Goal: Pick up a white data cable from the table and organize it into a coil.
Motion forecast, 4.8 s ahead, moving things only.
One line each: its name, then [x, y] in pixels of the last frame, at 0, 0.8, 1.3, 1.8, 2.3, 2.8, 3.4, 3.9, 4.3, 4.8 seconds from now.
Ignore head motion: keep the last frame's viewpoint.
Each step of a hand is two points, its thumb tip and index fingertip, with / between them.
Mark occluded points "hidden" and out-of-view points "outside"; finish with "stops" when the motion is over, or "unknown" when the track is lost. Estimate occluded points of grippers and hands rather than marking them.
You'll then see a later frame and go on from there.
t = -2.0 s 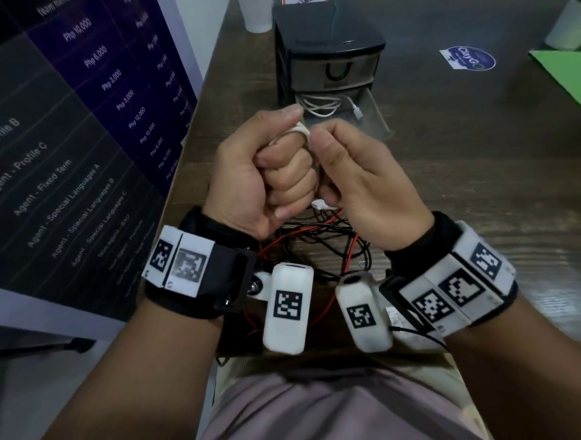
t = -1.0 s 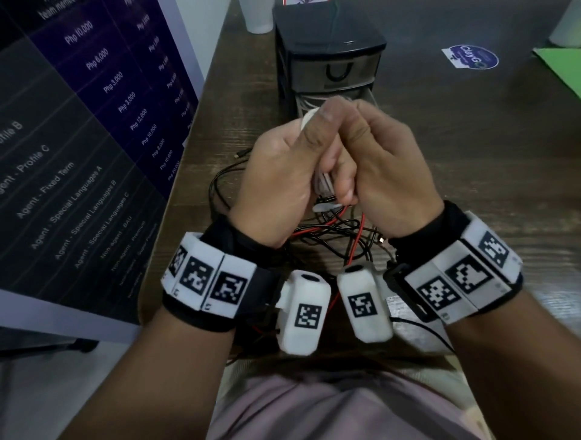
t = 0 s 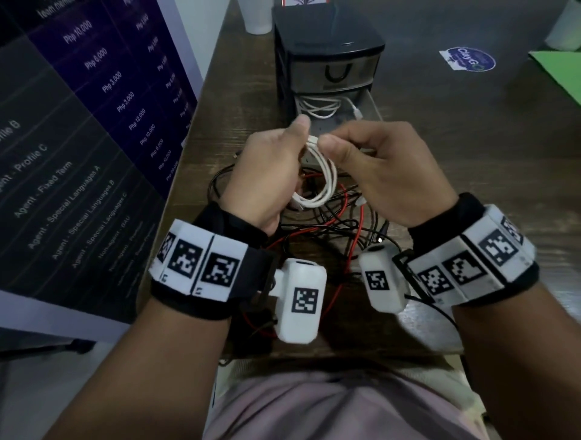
white data cable: [316, 172] [316, 164] [318, 167] [324, 157] [322, 165] [310, 161] [308, 154] [319, 164] [318, 164] [307, 164]
left hand: [304, 117]/[316, 159] [287, 114]/[312, 151] [296, 111]/[305, 163] [301, 114]/[308, 153] [310, 123]/[304, 160] [283, 112]/[291, 152] [266, 110]/[295, 134] [284, 122]/[310, 152] [282, 121]/[317, 147] [270, 127]/[307, 146]
right hand: [320, 136]/[316, 154] [329, 155]/[320, 152] [322, 166]/[338, 128] [322, 182]/[335, 148] [329, 167]/[332, 158] [341, 179]/[341, 167] [310, 199]/[317, 204] [331, 157]/[336, 142] [330, 164]/[333, 146] [340, 202]/[318, 144]

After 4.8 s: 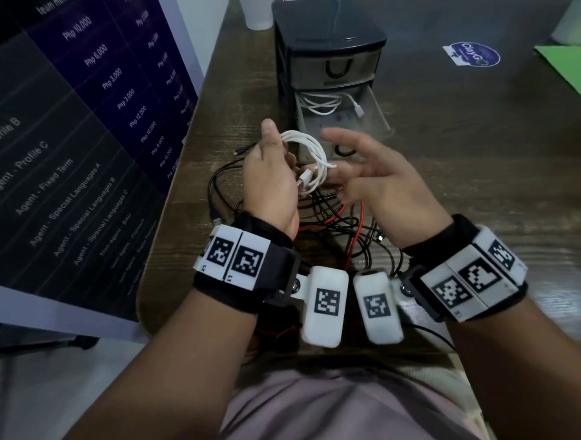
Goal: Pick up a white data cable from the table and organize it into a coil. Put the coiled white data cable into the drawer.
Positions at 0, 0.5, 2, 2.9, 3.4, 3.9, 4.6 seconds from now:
white data cable: [307, 161] [325, 154] [315, 127] [337, 94] [327, 104] [319, 112] [320, 115]
left hand: [269, 123]/[307, 142] [291, 124]/[317, 146] [275, 89]/[297, 114] [315, 152]/[305, 125] [312, 146]/[304, 130] [308, 147]/[305, 137] [313, 155]/[316, 145]
right hand: [339, 199]/[318, 141] [308, 185]/[316, 155] [329, 167]/[311, 137] [349, 100]/[354, 95] unknown

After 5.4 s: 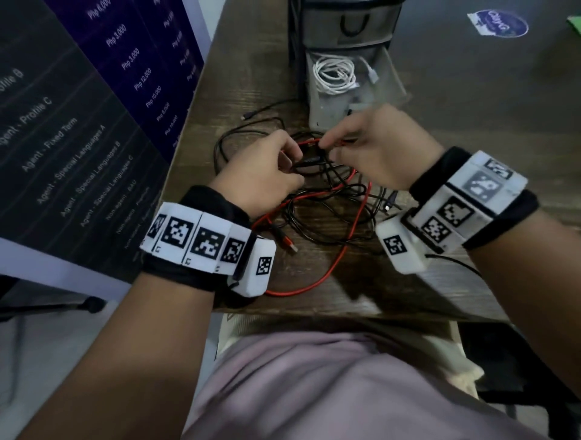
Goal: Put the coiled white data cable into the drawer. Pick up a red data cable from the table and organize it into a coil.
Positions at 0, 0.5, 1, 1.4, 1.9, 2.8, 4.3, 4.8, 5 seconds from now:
red data cable: [345, 189] [345, 189] [345, 189] [345, 189] [345, 189] [345, 189] [320, 159] [305, 121] [305, 125]
tangled black cable: [322, 191] [323, 179] [324, 177] [325, 172] [323, 164] [326, 169] [319, 182] [326, 177] [326, 177]
left hand: [308, 173]/[303, 154] [296, 162]/[310, 143] [279, 128]/[293, 127] [314, 112]/[327, 109] [318, 133]/[323, 134] [295, 116]/[292, 126] [311, 118]/[301, 157] [269, 75]/[270, 91] [299, 121]/[294, 106]
right hand: [330, 150]/[322, 145] [336, 99]/[338, 111] [421, 57]/[411, 54] [319, 108]/[330, 122] outside/[426, 5] [363, 82]/[354, 76] [325, 127]/[325, 134] [341, 101]/[342, 114] [349, 71]/[346, 66]

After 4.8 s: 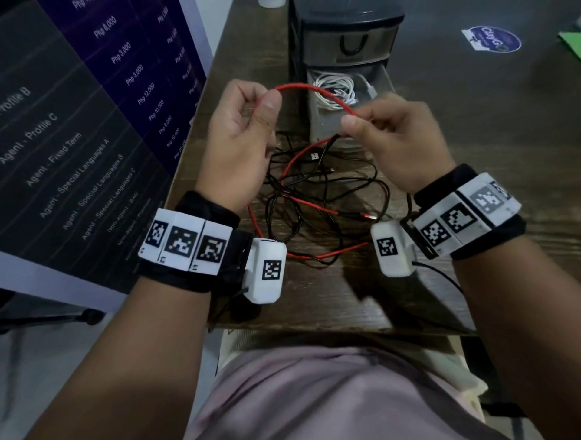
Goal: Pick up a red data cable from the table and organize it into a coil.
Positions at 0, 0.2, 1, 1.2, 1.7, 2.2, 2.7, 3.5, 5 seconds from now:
red data cable: [309, 145] [308, 149] [342, 134] [346, 151] [338, 213] [319, 199] [342, 139] [325, 139] [344, 111]
tangled black cable: [325, 195] [325, 195] [339, 196] [338, 196] [354, 195] [339, 196] [342, 190] [334, 195] [332, 199]
left hand: [272, 97]/[273, 112] [301, 139]/[296, 124] [337, 122]/[344, 127] [350, 155]/[365, 121] [420, 118]/[387, 121] [351, 120]/[316, 147] [292, 11]/[288, 71] [255, 14]/[271, 61] [297, 136]/[317, 134]
right hand: [342, 120]/[343, 132] [350, 93]/[347, 88] [323, 151]/[327, 106] [335, 147]/[343, 115] [357, 130]/[359, 136] [336, 149]/[338, 131] [350, 152]/[356, 140] [322, 147]/[321, 147] [385, 58]/[379, 40]

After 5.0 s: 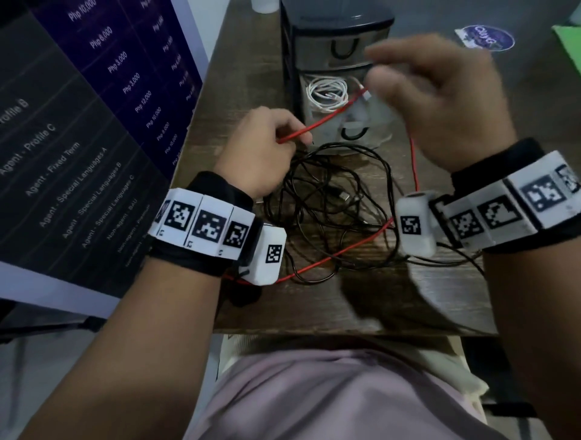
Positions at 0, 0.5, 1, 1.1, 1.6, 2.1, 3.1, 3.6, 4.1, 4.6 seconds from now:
red data cable: [331, 116] [321, 100] [322, 113] [306, 121] outside [315, 143] [276, 114] [495, 225] [483, 214] [266, 141]
left hand: [290, 141]/[309, 138] [272, 134]/[283, 138] [316, 110]/[314, 117] [311, 115]/[304, 132] [235, 96]/[243, 134] [255, 118]/[264, 155] [271, 125]/[291, 134] [249, 69]/[275, 104] [272, 99]/[272, 98] [271, 101]/[265, 161]
right hand: [372, 63]/[367, 45] [400, 55]/[383, 63] [309, 133]/[305, 112] [315, 114]/[313, 124] [398, 50]/[380, 74] [348, 60]/outside [289, 101]/[273, 97] [286, 115]/[283, 137] [240, 189]/[251, 204] [269, 142]/[265, 155]

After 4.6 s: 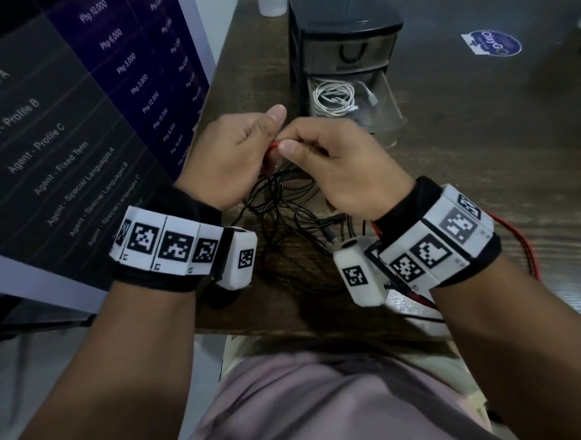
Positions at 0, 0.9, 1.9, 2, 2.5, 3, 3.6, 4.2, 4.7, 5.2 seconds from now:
red data cable: [275, 144] [285, 110] [294, 124] [292, 119] [262, 117] [273, 114] [296, 126] [265, 107] [328, 115] [287, 124]
left hand: [282, 104]/[273, 164] [292, 96]/[322, 82] [287, 101]/[268, 167] [284, 93]/[265, 158] [257, 86]/[289, 86] [290, 114]/[305, 122] [279, 89]/[272, 155] [265, 89]/[281, 86] [312, 108]/[295, 167] [269, 85]/[249, 153]
right hand: [278, 145]/[274, 157] [301, 156]/[288, 163] [303, 104]/[308, 105] [307, 96]/[303, 108] [288, 159]/[292, 181] [288, 179]/[301, 200] [318, 111]/[309, 123] [283, 175]/[310, 196] [320, 100]/[320, 113] [304, 112]/[269, 122]

